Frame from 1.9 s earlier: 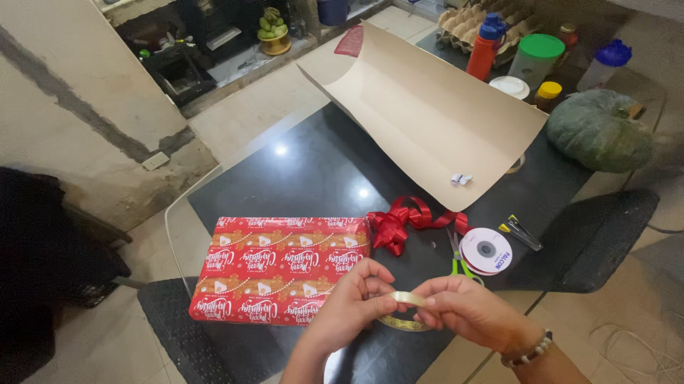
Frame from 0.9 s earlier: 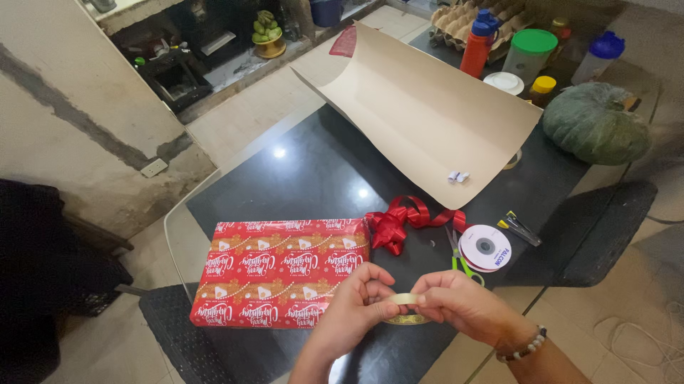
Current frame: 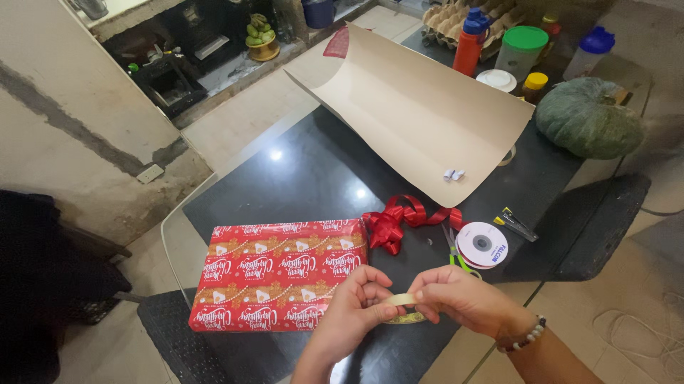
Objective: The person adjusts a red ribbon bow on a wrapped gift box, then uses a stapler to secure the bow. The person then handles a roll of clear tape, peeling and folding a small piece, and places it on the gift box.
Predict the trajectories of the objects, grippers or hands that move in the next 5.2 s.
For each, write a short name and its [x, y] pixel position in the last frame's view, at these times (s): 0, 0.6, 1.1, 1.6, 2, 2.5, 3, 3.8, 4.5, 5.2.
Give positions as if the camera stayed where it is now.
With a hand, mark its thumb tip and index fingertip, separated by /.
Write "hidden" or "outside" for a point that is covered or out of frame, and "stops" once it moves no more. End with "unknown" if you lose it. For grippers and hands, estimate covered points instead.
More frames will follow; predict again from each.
roll of clear tape: [405, 308] [403, 304] [404, 304] [407, 303] [405, 302] [400, 292] [411, 248] [413, 258] [407, 271] [405, 279]
left hand: [395, 306]/[388, 284] [393, 302]/[385, 279] [393, 300]/[385, 277] [398, 302]/[390, 277] [395, 296]/[387, 274] [399, 288]/[388, 268] [411, 281]/[395, 271] [396, 272]/[399, 265] [390, 260]/[395, 236] [389, 261]/[395, 248]
right hand: [418, 294]/[411, 302] [421, 292]/[409, 297] [422, 289]/[409, 296] [420, 292]/[413, 296] [423, 289]/[408, 289] [416, 269]/[407, 267] [413, 269]/[404, 266] [402, 283]/[400, 277] [413, 267]/[398, 266] [417, 271]/[402, 274]

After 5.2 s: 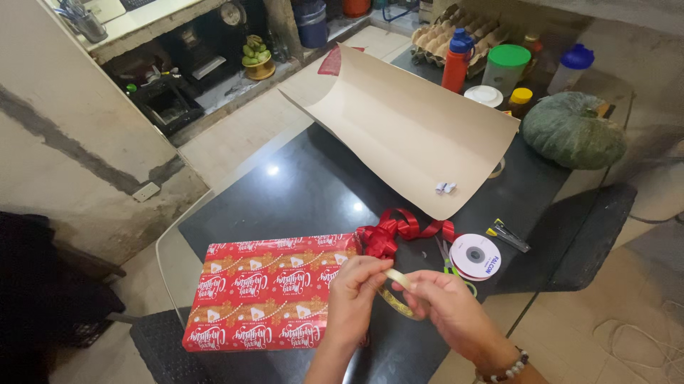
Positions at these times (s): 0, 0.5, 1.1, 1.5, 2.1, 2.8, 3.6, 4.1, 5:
roll of clear tape: [401, 294] [401, 295] [395, 300] [396, 301] [397, 303] [391, 275] [392, 264] stops
left hand: [384, 276]/[390, 263] [389, 284]/[396, 268] [379, 281]/[386, 271] [381, 286]/[387, 275] [380, 286]/[386, 275] [380, 282]/[376, 258] [384, 286]/[379, 278] [384, 284]/[377, 275] [377, 278]/[378, 266]
right hand: [412, 286]/[397, 288] [409, 277]/[398, 293] [417, 290]/[403, 299] [414, 285]/[408, 301] [413, 284]/[404, 302] [403, 290]/[390, 280] [395, 297]/[388, 281] [394, 296]/[387, 281] [392, 300]/[387, 287]

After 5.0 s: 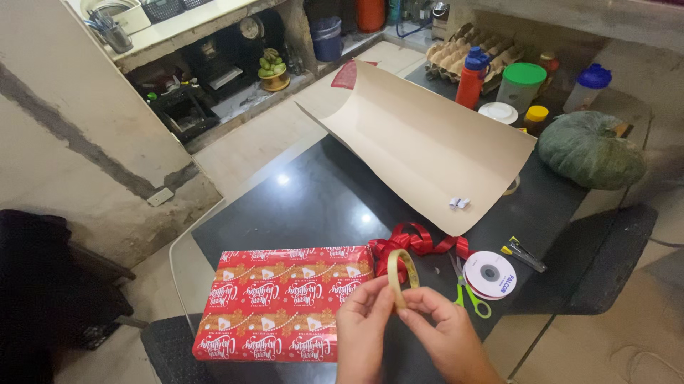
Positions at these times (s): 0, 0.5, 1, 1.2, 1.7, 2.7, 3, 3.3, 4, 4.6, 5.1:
roll of clear tape: [403, 277] [408, 278] [403, 282] [404, 281] [407, 283] [410, 284] [410, 283] [409, 284] [419, 287] [416, 320] [415, 321]
left hand: [390, 291]/[391, 279] [392, 294]/[403, 280] [385, 281]/[394, 281] [386, 283]/[398, 277] [388, 286]/[403, 279] [390, 293]/[406, 281] [389, 292]/[403, 280] [390, 294]/[403, 283] [402, 303]/[412, 290] [407, 314]/[418, 312] [404, 315]/[416, 312]
right hand: [403, 314]/[399, 301] [403, 314]/[399, 300] [400, 318]/[395, 304] [401, 319]/[396, 307] [401, 321]/[396, 309] [405, 321]/[400, 307] [404, 319]/[400, 307] [404, 321]/[400, 307] [434, 295]/[432, 268] [425, 313]/[423, 322] [424, 309]/[420, 321]

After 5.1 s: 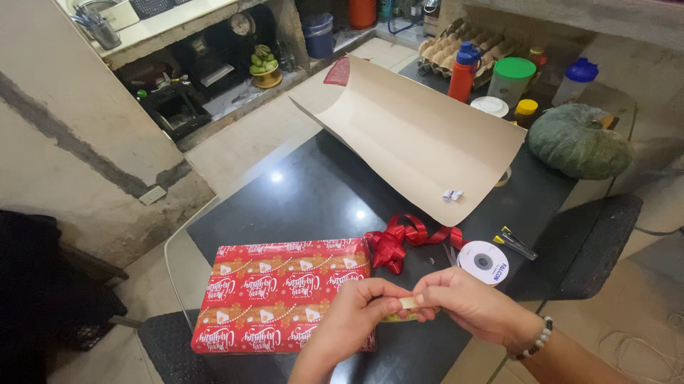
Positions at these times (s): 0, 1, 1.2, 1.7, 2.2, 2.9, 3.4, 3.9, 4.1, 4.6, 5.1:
roll of clear tape: [409, 308] [411, 311] [407, 310] [392, 270] [393, 275] [395, 281] [403, 289] [405, 301] [404, 297] [408, 282] [415, 280]
left hand: [399, 303]/[410, 300] [401, 299]/[412, 296] [402, 300]/[412, 296] [387, 276]/[380, 259] [378, 279]/[374, 256] [371, 281]/[368, 280] [377, 271]/[372, 269] [373, 267]/[355, 240] [391, 289]/[380, 267] [369, 267]/[385, 286] [382, 284]/[382, 292]
right hand: [418, 297]/[414, 309] [422, 296]/[419, 305] [420, 296]/[419, 304] [395, 301]/[397, 278] [393, 302]/[398, 291] [387, 309]/[393, 297] [396, 290]/[406, 265] [404, 282]/[397, 285] [403, 280]/[395, 280] [401, 286]/[397, 272] [402, 292]/[401, 276]

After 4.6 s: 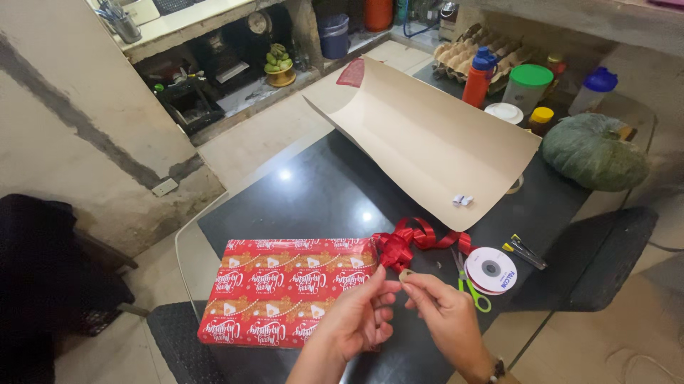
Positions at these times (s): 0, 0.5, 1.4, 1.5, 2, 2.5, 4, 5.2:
roll of clear tape: [417, 286] [424, 285] [426, 285] [425, 286] [416, 287] [413, 287] [405, 297] [416, 304]
left hand: [378, 269]/[393, 289] [390, 287]/[390, 295] [388, 279]/[392, 288] [388, 276]/[391, 284] [373, 261]/[382, 267] [390, 279]/[401, 273] [387, 280]/[385, 267] [394, 284]/[397, 270]
right hand: [409, 289]/[406, 276] [411, 296]/[410, 280] [421, 293]/[422, 273] [419, 294]/[420, 268] [420, 304]/[415, 271] [410, 294]/[410, 262] [412, 293]/[405, 261] [433, 288]/[417, 257]

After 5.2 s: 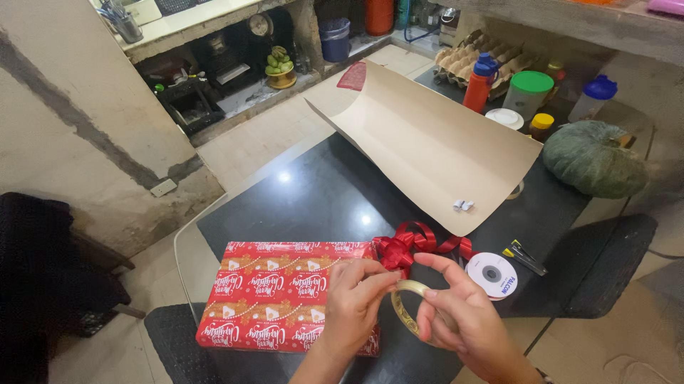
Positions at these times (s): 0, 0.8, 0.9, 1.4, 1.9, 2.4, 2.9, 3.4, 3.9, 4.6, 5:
roll of clear tape: [415, 308] [415, 305] [415, 306] [419, 312] [414, 312] [419, 303] [414, 298] [418, 299] [425, 293] stops
left hand: [393, 288]/[396, 274] [396, 288]/[389, 279] [395, 290]/[386, 283] [400, 297]/[389, 290] [392, 299]/[391, 293] [372, 287]/[362, 278] [379, 292]/[388, 293] [380, 293]/[387, 294] [387, 292]/[390, 291] stops
right hand: [432, 292]/[417, 261] [433, 292]/[419, 261] [435, 293]/[421, 261] [440, 299]/[424, 265] [437, 311]/[422, 269] [446, 307]/[430, 263] [429, 331]/[421, 284] [420, 339]/[421, 309] [416, 332]/[415, 313] [412, 334]/[411, 316] [414, 338]/[412, 316]

